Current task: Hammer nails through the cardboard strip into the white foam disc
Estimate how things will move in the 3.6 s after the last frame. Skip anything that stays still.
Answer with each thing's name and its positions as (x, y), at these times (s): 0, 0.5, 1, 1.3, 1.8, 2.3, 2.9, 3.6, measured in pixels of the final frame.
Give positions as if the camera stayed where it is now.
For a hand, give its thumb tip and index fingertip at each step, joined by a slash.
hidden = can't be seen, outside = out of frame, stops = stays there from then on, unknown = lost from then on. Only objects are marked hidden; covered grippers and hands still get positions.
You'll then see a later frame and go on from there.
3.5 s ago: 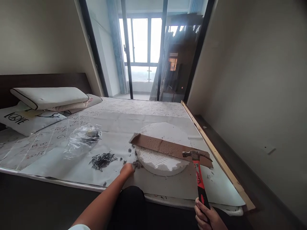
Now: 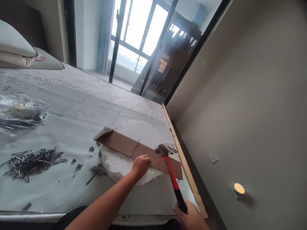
red and black claw hammer: hidden hidden (167, 182) (163, 182) (172, 194) (178, 198) (179, 190) (178, 186)
steel nail: (90, 180) (90, 180) (90, 180) (90, 180) (90, 180) (116, 169) (148, 156) (155, 156)
left hand: (150, 162)/(151, 166) (145, 158)/(149, 158) (144, 153)/(146, 152) (143, 150)/(144, 151) (86, 176)/(87, 178) (89, 178)/(90, 178) (151, 157)/(148, 160) (157, 156)/(156, 159)

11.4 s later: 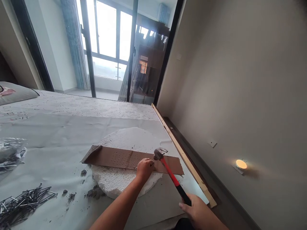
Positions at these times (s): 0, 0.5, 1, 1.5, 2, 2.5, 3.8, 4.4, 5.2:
red and black claw hammer: (172, 176) (174, 177) (139, 219) (133, 215) stops
left hand: (152, 163)/(154, 166) (146, 157)/(147, 156) (116, 166)/(119, 163) (130, 184)/(137, 182) (131, 180)/(137, 173) (130, 179)/(136, 170) (130, 179)/(135, 170) (131, 178)/(135, 171) (137, 182)/(141, 174)
right hand: (178, 201)/(176, 202) (178, 204)/(177, 206) (171, 228)/(165, 222) (146, 222)/(148, 207) (154, 175)/(152, 177) (152, 169)/(152, 174) (151, 171)/(151, 173) (151, 162)/(151, 166) (154, 164)/(156, 166)

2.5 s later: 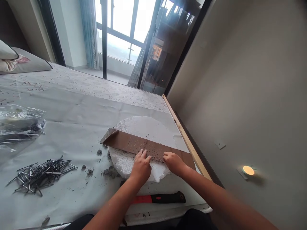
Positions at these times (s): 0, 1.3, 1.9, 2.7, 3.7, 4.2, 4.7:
left hand: (146, 165)/(151, 158) (146, 165)/(151, 158) (147, 164)/(151, 159) (156, 169)/(158, 163) (152, 167)/(154, 161) (152, 165)/(154, 159) (154, 160)/(154, 154)
right hand: (166, 159)/(166, 163) (166, 161)/(165, 162) (169, 153)/(168, 156) (169, 155)/(170, 157) (166, 158)/(167, 157) (165, 155)/(165, 153) (167, 146)/(168, 144)

